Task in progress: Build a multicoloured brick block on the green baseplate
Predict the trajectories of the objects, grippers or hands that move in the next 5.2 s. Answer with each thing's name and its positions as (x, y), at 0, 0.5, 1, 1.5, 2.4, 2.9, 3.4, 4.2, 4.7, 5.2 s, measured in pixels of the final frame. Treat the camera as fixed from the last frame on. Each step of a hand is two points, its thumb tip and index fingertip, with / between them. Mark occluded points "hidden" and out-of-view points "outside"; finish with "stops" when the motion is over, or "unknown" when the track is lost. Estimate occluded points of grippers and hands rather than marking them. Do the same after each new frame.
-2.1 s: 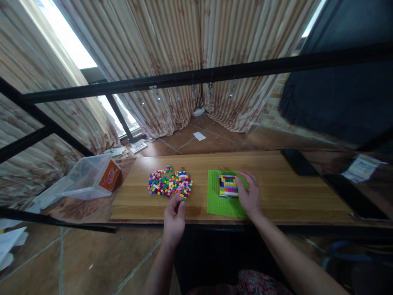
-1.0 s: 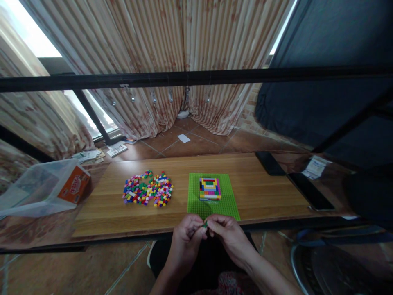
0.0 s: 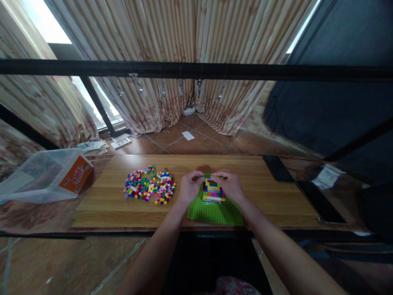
small green brick: hidden hidden hidden hidden hidden hidden hidden hidden (171, 179) (186, 191)
left hand: (203, 179)/(205, 178) (205, 180)/(206, 178) (203, 180)/(208, 179) (205, 180)/(206, 180) (205, 179)/(206, 180) (205, 179)/(206, 180) (204, 178)/(206, 180) (172, 212)/(176, 208) stops
right hand: (212, 177)/(211, 177) (208, 178)/(206, 178) (209, 178)/(204, 179) (208, 178)/(205, 180) (208, 179)/(206, 180) (208, 179)/(206, 181) (208, 180)/(205, 182) (179, 181)/(174, 181) (172, 179)/(171, 180) (185, 192)/(185, 191)

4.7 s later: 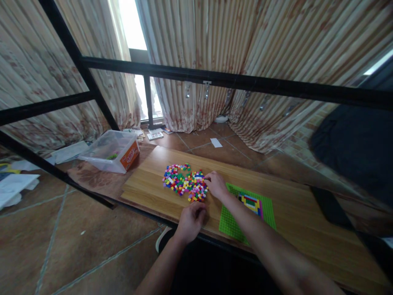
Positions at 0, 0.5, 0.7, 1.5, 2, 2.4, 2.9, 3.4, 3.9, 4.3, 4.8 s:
small green brick: (204, 179) (226, 196) (257, 200) (247, 193) (246, 192) (245, 192) (245, 193) (246, 192) hidden hidden hidden
right hand: (205, 180)/(204, 181) (226, 197)/(223, 196) (259, 201)/(253, 198) (247, 193)/(245, 194) (247, 193)/(244, 196) (245, 193)/(243, 194) (245, 193)/(243, 196) (252, 190)/(248, 188) (239, 186)/(234, 186) (195, 180)/(195, 180) (196, 183)/(194, 185)

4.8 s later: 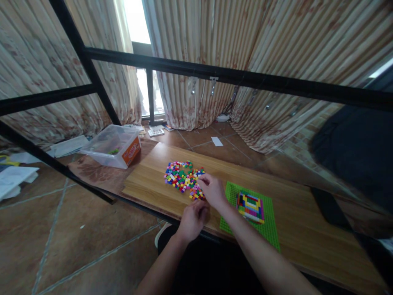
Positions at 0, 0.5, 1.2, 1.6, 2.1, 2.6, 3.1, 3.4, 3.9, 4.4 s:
small green brick: (198, 179) (258, 201) (247, 191) (248, 191) (247, 192) hidden hidden hidden hidden hidden
small green brick: hidden hidden hidden hidden hidden hidden hidden (205, 188) (246, 193) (258, 193)
right hand: (197, 180)/(195, 182) (261, 203)/(254, 200) (249, 193)/(246, 194) (249, 192)/(247, 195) (248, 192)/(245, 196) (250, 192)/(247, 190) (210, 191)/(205, 191) (206, 190)/(202, 190) (248, 196)/(243, 195) (259, 194)/(255, 193)

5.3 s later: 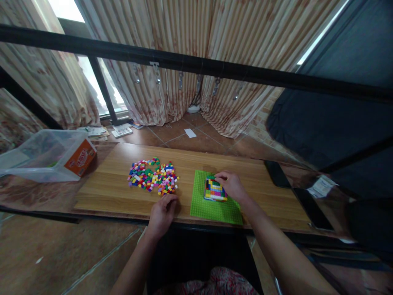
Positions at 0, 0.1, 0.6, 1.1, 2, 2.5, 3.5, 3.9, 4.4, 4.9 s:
small green brick: hidden hidden hidden hidden hidden hidden (172, 191) (175, 195) (175, 199) (194, 205)
left hand: (175, 202)/(179, 200) (175, 202)/(179, 200) (175, 202)/(179, 200) (175, 203)/(179, 201) (176, 207)/(181, 205) (175, 204)/(179, 201) (175, 202)/(179, 202) (173, 198)/(174, 198) (175, 202)/(171, 199) (195, 209)/(189, 204)
right hand: (217, 178)/(214, 179) (216, 178)/(213, 180) (216, 179)/(213, 179) (207, 187)/(203, 187) (175, 187)/(171, 189) (175, 184)/(173, 186) (174, 191)/(172, 191) (175, 200)/(174, 201) (178, 201)/(173, 198) (195, 207)/(193, 207)

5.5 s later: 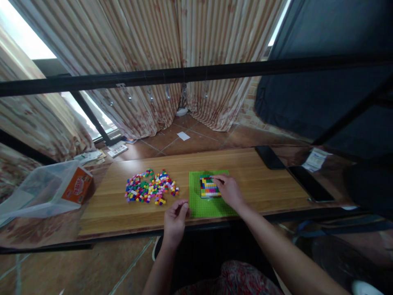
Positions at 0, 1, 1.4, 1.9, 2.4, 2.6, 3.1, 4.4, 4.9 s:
small dark green brick: (186, 204) (186, 206) (186, 206) (186, 206) (187, 206) (186, 205) (185, 205) (194, 188) (203, 180)
left hand: (189, 204)/(189, 203) (187, 208)/(189, 207) (188, 209)/(189, 209) (188, 209)/(189, 208) (188, 209)/(189, 208) (188, 207)/(189, 207) (187, 206)/(187, 205) (195, 187)/(196, 186) (202, 180)/(204, 179)
right hand: (214, 179)/(210, 180) (210, 178)/(210, 180) (213, 175)/(211, 177) (207, 175)/(207, 177) (206, 176)/(206, 178) (206, 176)/(206, 178) (207, 176)/(206, 178) (217, 171)/(210, 174) (232, 173)/(227, 178)

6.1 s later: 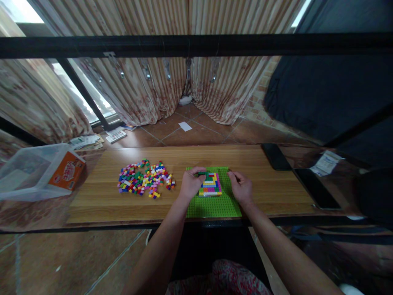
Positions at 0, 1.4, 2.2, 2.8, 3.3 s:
small green brick: hidden hidden (138, 172) (149, 173) (198, 177)
left hand: (204, 177)/(207, 171) (178, 195)/(178, 186) (136, 179)/(142, 175) (150, 174)/(152, 172) (198, 179)/(201, 177)

